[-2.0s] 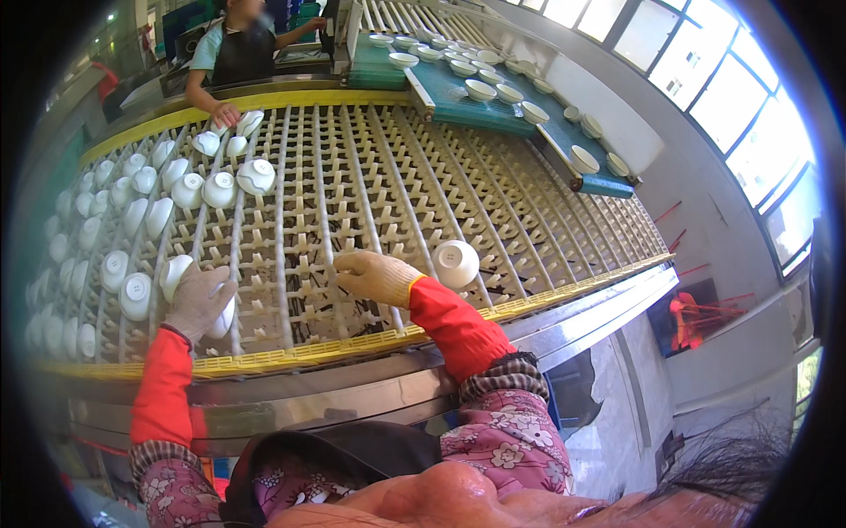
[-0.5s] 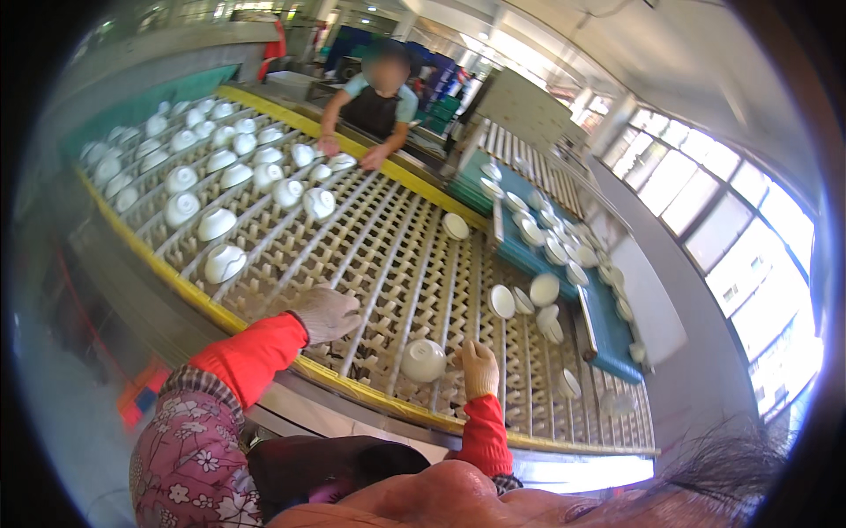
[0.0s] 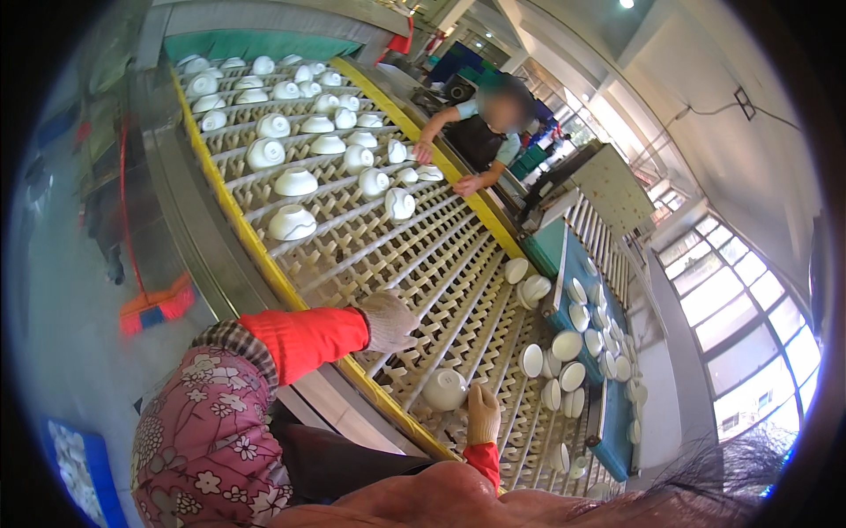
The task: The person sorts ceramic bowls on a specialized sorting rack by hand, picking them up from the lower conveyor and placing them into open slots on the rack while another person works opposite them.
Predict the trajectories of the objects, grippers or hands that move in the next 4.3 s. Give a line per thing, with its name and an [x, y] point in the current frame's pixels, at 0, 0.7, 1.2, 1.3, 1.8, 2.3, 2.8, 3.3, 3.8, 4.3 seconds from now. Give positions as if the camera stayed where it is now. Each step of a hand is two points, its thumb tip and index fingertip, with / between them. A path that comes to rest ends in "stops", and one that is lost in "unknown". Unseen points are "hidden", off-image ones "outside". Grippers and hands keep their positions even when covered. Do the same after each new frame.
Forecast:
white ceramic bowl: [444, 389] [444, 389] [455, 390] [454, 391] [450, 388] [441, 384] [437, 381] [434, 378] [436, 378] [409, 357]
white ceramic bowl: hidden hidden hidden hidden hidden [559, 452] [559, 452] [559, 452] [544, 445] [507, 422]
left hand: [413, 358]/[398, 347] [410, 361]/[397, 351] [393, 361]/[388, 350] [395, 362]/[389, 351] [398, 376]/[395, 366] [405, 381]/[397, 371] [414, 379]/[403, 369] [424, 377]/[410, 368] [430, 386]/[422, 374] [445, 411]/[457, 392]
right hand: [474, 405]/[466, 415] [453, 406]/[450, 408] [427, 409]/[429, 399] [427, 411]/[428, 401] [427, 416]/[424, 408] [430, 420]/[424, 413] [435, 424]/[428, 416] [501, 424]/[501, 419] [548, 457]/[540, 463] [506, 424]/[503, 416]

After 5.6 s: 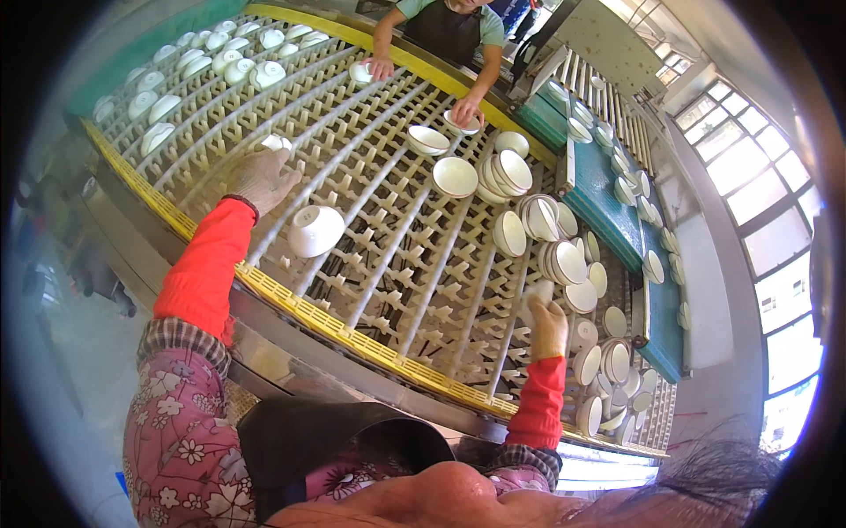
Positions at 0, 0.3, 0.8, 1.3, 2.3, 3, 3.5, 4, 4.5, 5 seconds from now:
white ceramic bowl: [316, 231] [316, 231] [314, 228] [292, 231] [311, 224] stops
white ceramic bowl: [538, 301] [445, 190] [342, 165] stops
white ceramic bowl: [455, 177] [453, 175] [451, 173] [406, 168] [398, 182] stops
white ceramic bowl: [510, 234] [510, 234] [510, 234] [510, 234] [452, 279] [468, 277] [266, 191] [234, 206] [249, 205] [249, 205]
white ceramic bowl: hidden hidden hidden hidden hidden [533, 276] [521, 280] [360, 233] stops
left hand: [293, 187]/[277, 182] [297, 196]/[279, 198] [314, 210]/[301, 211] [312, 201]/[301, 204] [424, 288]/[416, 243] [456, 291]/[446, 298] [275, 173]/[261, 171] [308, 185]/[293, 168] [431, 232]/[431, 183] [435, 217]/[431, 181]
right hand: [530, 313]/[526, 313] [463, 203]/[444, 193] [438, 209]/[453, 193] [445, 174]/[434, 169] [514, 260]/[528, 250] [504, 289]/[516, 305] [514, 281]/[510, 286] [445, 262]/[443, 262] [519, 265]/[532, 251] [540, 254]/[542, 223]

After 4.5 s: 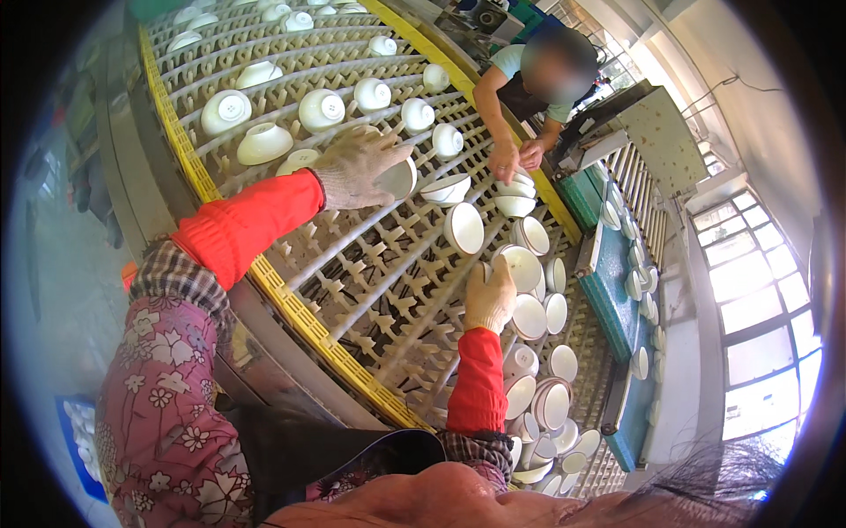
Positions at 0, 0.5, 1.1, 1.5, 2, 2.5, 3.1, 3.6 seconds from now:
white ceramic bowl: [395, 177] [399, 174] [444, 176] [436, 178] stops
white ceramic bowl: [479, 276] [480, 260] [392, 203] stops
white ceramic bowl: hidden hidden [532, 273] [441, 252] stops
white ceramic bowl: [464, 227] [464, 227] [464, 227] [464, 227] [475, 210] [457, 196] stops
white ceramic bowl: hidden hidden hidden [524, 315] [512, 329] [477, 246] stops
white ceramic bowl: hidden hidden hidden [503, 253] [503, 253] [497, 246] [495, 258] [276, 196]
left hand: [388, 211]/[404, 164] [395, 197]/[403, 161] [432, 182]/[426, 163] [371, 157]/[366, 146] [453, 224]/[446, 219] [451, 211]/[442, 198] [480, 288]/[467, 278] [277, 185]/[273, 176]
right hand: [476, 284]/[494, 275] [495, 270]/[505, 234] [490, 297]/[513, 280] [487, 304]/[502, 289] [508, 315]/[507, 306] [489, 274]/[481, 269] [477, 360]/[496, 345] [491, 352]/[491, 334]

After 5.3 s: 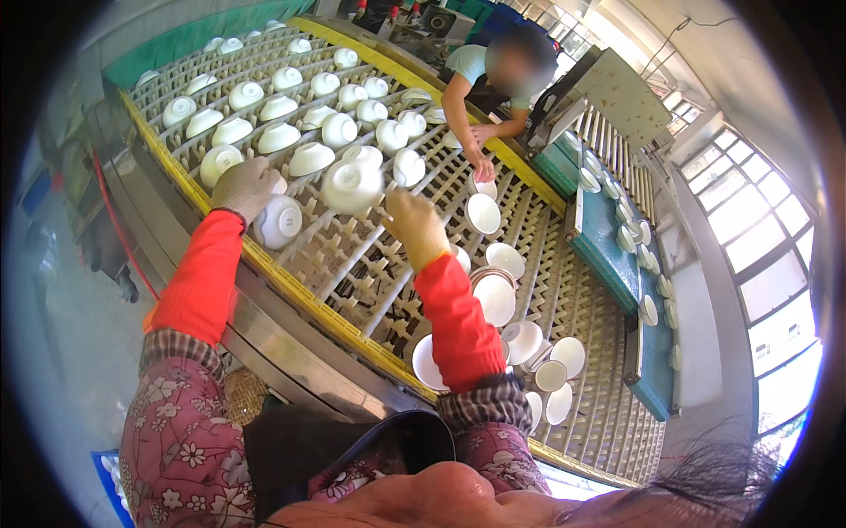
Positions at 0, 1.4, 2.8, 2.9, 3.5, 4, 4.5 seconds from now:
white ceramic bowl: [276, 220] [275, 245] stops
white ceramic bowl: [352, 185] [322, 199] [315, 208] stops
white ceramic bowl: hidden [492, 282] [463, 217] [410, 202] [375, 213] stops
white ceramic bowl: hidden hidden hidden hidden [495, 281] [426, 215] [426, 215]
white ceramic bowl: hidden [507, 258] [507, 258] [507, 258] [507, 258] [502, 257] [502, 223]
brown-rimmed white bowl: [431, 362] [431, 362] [431, 362] [431, 362] [431, 362] [431, 362] [450, 375]
left hand: [273, 187]/[261, 195] [370, 257]/[355, 240] [334, 278]/[331, 261] [342, 302]/[344, 281] [407, 371]/[435, 344] [436, 379]/[438, 364] [419, 385]/[422, 376]
right hand: [375, 233]/[383, 216] [470, 312]/[475, 313] [463, 247]/[474, 241] [445, 235]/[457, 228] [500, 279]/[484, 285] [486, 269]/[493, 274] [519, 224]/[503, 218]

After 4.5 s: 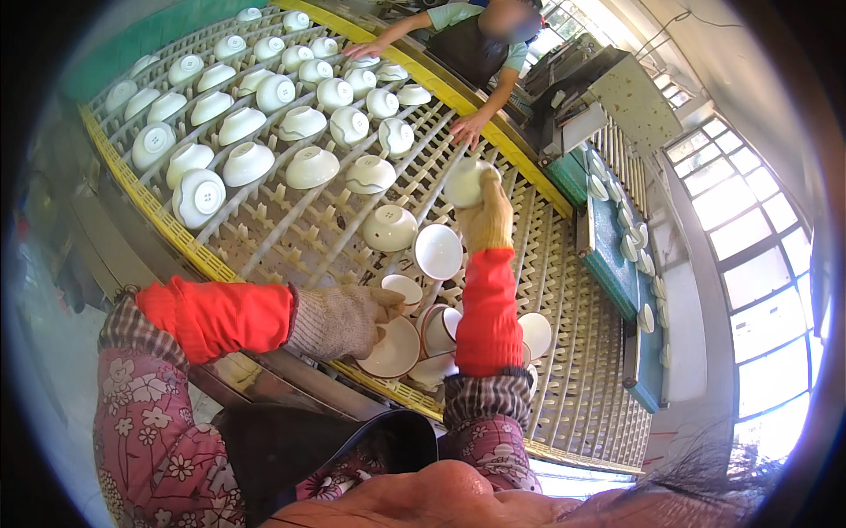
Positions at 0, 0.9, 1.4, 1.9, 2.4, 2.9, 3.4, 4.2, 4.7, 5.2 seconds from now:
white ceramic bowl: [467, 182] [430, 185] stops
brown-rimmed white bowl: [390, 347] [243, 209] [251, 210] stops
white ceramic bowl: [438, 251] [451, 255] [345, 194] stops
small white cup: [400, 293] [400, 293] [400, 293] [329, 258] [299, 256] stops
small white cup: hidden [450, 333] [450, 333] [450, 333] [450, 333] [434, 313] hidden hidden [346, 287] [346, 287]
white ceramic bowl: hidden hidden [439, 324] [439, 324] [439, 324] [439, 324] [439, 324] [419, 299] [414, 276] [414, 276]
white ceramic bowl: hidden hidden hidden [470, 301] [474, 307] [465, 300] [465, 300] [465, 300] [475, 297] [467, 198]
left hand: [367, 361]/[372, 352] [249, 177]/[238, 177] [350, 264]/[345, 245] [344, 260]/[345, 251] [427, 366]/[423, 315] [418, 314]/[418, 297] [327, 267]/[319, 260] [388, 300]/[384, 298] [459, 323]/[465, 281] [447, 219]/[449, 200]
right hand: [492, 190]/[475, 184] [448, 244]/[452, 233] [453, 268]/[451, 260] [478, 337]/[504, 314] [457, 355]/[486, 317] [473, 348]/[488, 341] [474, 359]/[489, 356] [471, 361]/[481, 353] [478, 394]/[485, 366] [482, 386]/[488, 361]

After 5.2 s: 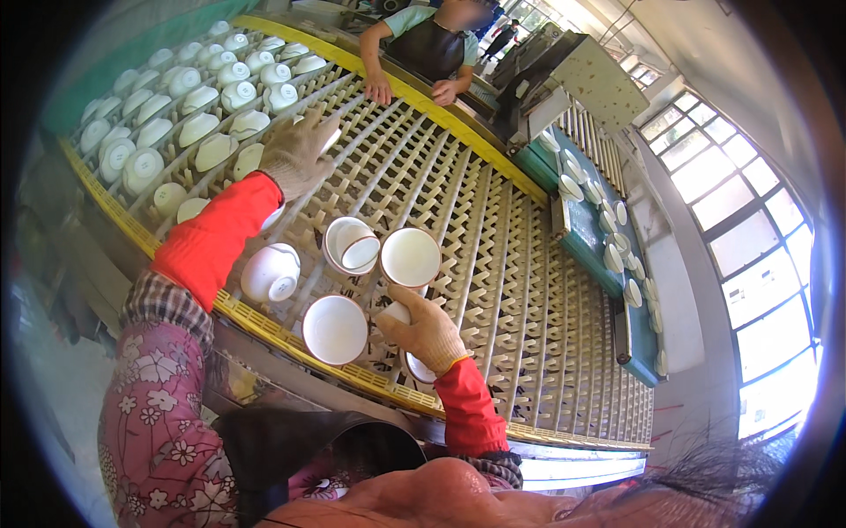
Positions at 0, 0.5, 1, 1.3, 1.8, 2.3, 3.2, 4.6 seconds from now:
white ceramic bowl: [324, 135] [310, 160] stops
small white cup: [358, 251] [355, 246] [355, 171] [341, 190] stops
white ceramic bowl: [346, 243] [346, 243] [346, 243] [354, 244] [307, 225] [308, 217] stops
white ceramic bowl: [270, 273] [270, 273] [270, 273] [270, 273] [270, 273] [278, 275] [294, 291] [294, 291]
brown-rimmed white bowl: [410, 257] [410, 257] [420, 258] [427, 255] [426, 257] [430, 269] [362, 210] [362, 210]
brown-rimmed white bowl: [334, 330] [334, 330] [334, 330] [334, 330] [334, 330] [334, 330] [322, 298] [282, 258]
white ceramic bowl: hidden hidden hidden hidden hidden [401, 281] [435, 275] [346, 246]
small white cup: [394, 317] [388, 318] [388, 318] [388, 318] [388, 318] [388, 318] [388, 318] [400, 279]
left hand: [327, 167]/[328, 149] [355, 257]/[354, 240] [354, 203]/[352, 187] [321, 295]/[321, 276] [294, 199]/[277, 197] [297, 240]/[292, 253] [324, 338]/[319, 331] [334, 276]/[334, 254]
right hand: [381, 338]/[392, 312] [408, 311]/[414, 298] [397, 300]/[404, 289] [397, 300]/[413, 299] [396, 299]/[416, 301] [465, 255]/[431, 254] [450, 274]/[426, 284] [405, 263]/[401, 252]

